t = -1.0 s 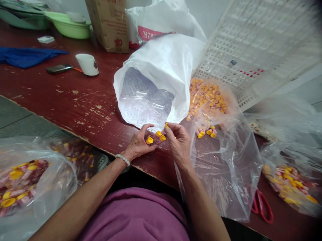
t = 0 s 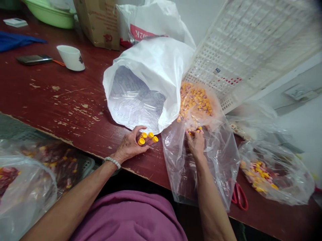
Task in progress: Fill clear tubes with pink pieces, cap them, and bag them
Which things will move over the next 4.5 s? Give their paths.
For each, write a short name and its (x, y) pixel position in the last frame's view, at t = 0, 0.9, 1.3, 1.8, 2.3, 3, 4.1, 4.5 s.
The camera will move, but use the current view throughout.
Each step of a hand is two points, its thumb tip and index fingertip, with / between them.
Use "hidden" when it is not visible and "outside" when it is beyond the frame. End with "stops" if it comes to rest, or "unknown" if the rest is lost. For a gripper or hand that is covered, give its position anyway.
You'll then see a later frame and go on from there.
bunch of clear tubes with yellow caps: (146, 139) (144, 138) (142, 138) (144, 138) (143, 138) (141, 136) (133, 150) (138, 151)
left hand: (149, 145)/(148, 128) (149, 145)/(147, 128) (149, 142)/(146, 128) (148, 143)/(146, 130) (149, 144)/(146, 130) (148, 142)/(144, 132) (142, 156)/(141, 145) (144, 153)/(146, 143)
right hand: (191, 131)/(191, 131) (152, 132)/(150, 128) (147, 136)/(148, 127) (148, 138)/(145, 129) (162, 140)/(166, 130) (154, 142)/(154, 127) (131, 164)/(139, 137) (134, 165)/(143, 139)

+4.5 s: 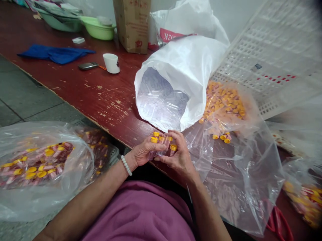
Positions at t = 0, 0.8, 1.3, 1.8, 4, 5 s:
bunch of clear tubes with yellow caps: (160, 145) (165, 137) (169, 138) (173, 141) (152, 141) (38, 154)
yellow cap with pink piece: hidden (227, 136) (225, 136) (187, 136) hidden hidden
left hand: (166, 147)/(168, 139) (171, 141)/(172, 133) (177, 148)/(173, 132) (178, 151)/(177, 136) (161, 146)/(160, 136) (38, 149)/(36, 147)
right hand: (156, 157)/(166, 135) (224, 135)/(223, 137) (223, 137)/(223, 138) (188, 140)/(187, 133) (164, 139)/(160, 129) (84, 151)/(85, 146)

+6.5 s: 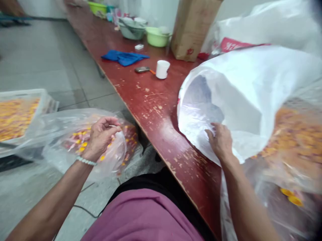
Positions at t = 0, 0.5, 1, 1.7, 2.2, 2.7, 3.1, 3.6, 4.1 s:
bunch of clear tubes with yellow caps: hidden hidden hidden (203, 134) (203, 143) (206, 151) (201, 151) (202, 158) (197, 155)
clear plastic bag of capped tubes: (88, 144) (98, 145) stops
left hand: (123, 128)/(119, 121) (189, 128)/(194, 131) (192, 132)/(203, 133) (210, 142)/(213, 137) (207, 153)/(212, 139) (215, 148)/(208, 136) (209, 141)/(205, 136) (206, 171)/(213, 160) (205, 166)/(207, 156)
right hand: (208, 129)/(210, 125) (221, 143)/(223, 139) (232, 162)/(235, 155) (228, 159)/(231, 156) (208, 153)/(208, 148) (204, 155)/(211, 151) (198, 155)/(198, 149) (217, 176)/(217, 165) (212, 169)/(211, 160)

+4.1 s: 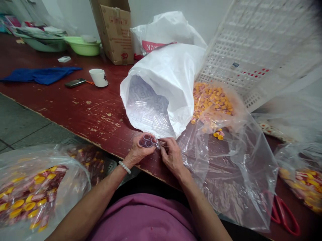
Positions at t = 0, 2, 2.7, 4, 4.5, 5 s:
bunch of clear tubes with yellow caps: (148, 142) (160, 148) (156, 145) (160, 147) stops
yellow cap with pink piece: hidden hidden hidden (226, 136) (175, 150) (165, 150)
left hand: (155, 147)/(154, 138) (164, 156)/(165, 135) (165, 153)/(162, 136) (168, 155)/(166, 144) stops
right hand: (162, 147)/(160, 140) (160, 161)/(168, 136) (160, 160)/(168, 143) (222, 135)/(222, 136) (174, 151)/(174, 144) (163, 162)/(165, 152)

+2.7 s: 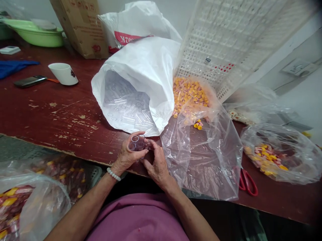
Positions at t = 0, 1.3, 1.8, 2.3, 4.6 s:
bunch of clear tubes with yellow caps: (138, 144) (143, 145) (143, 147) (141, 147) (144, 147)
yellow cap with pink piece: hidden (203, 126) (156, 146) (147, 147) (152, 147)
left hand: (147, 151)/(144, 134) (151, 152)/(148, 141) stops
right hand: (144, 158)/(150, 140) (200, 126)/(200, 127) (156, 147)/(154, 140) (146, 160)/(147, 149) (193, 125)/(197, 122)

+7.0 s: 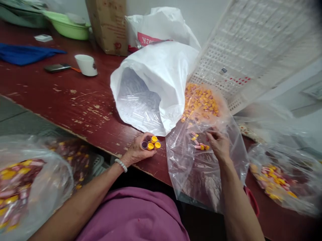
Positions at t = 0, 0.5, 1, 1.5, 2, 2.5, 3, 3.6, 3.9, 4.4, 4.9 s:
bunch of clear tubes with yellow caps: (150, 143) (149, 143) (150, 143) (150, 143) (149, 143) (149, 141) (119, 162) outside outside hidden hidden
clear plastic bag of capped tubes: (28, 186) (28, 186) (28, 186) (28, 186) (28, 186) (28, 186) (28, 186) (28, 186) outside outside outside
yellow cap with pink piece: (207, 133) (148, 138) (148, 138) (149, 138) hidden hidden hidden hidden hidden hidden hidden
yellow cap with pink piece: hidden hidden hidden (203, 140) (145, 144) (143, 142) hidden hidden hidden hidden hidden
left hand: (154, 150)/(154, 139) (153, 150)/(153, 140) (154, 149)/(153, 139) (153, 150)/(153, 139) (153, 150)/(153, 141) (153, 150)/(150, 141) (130, 172)/(129, 163) outside (6, 156)/outside outside outside
right hand: (205, 133)/(204, 133) (155, 136)/(156, 132) (175, 137)/(173, 131) (199, 141)/(200, 137) (155, 145)/(149, 135) (150, 151)/(154, 130) (117, 178)/(113, 154) (64, 193)/(60, 178) (34, 195)/(37, 182) (39, 177)/(49, 171) (17, 159)/(36, 141)

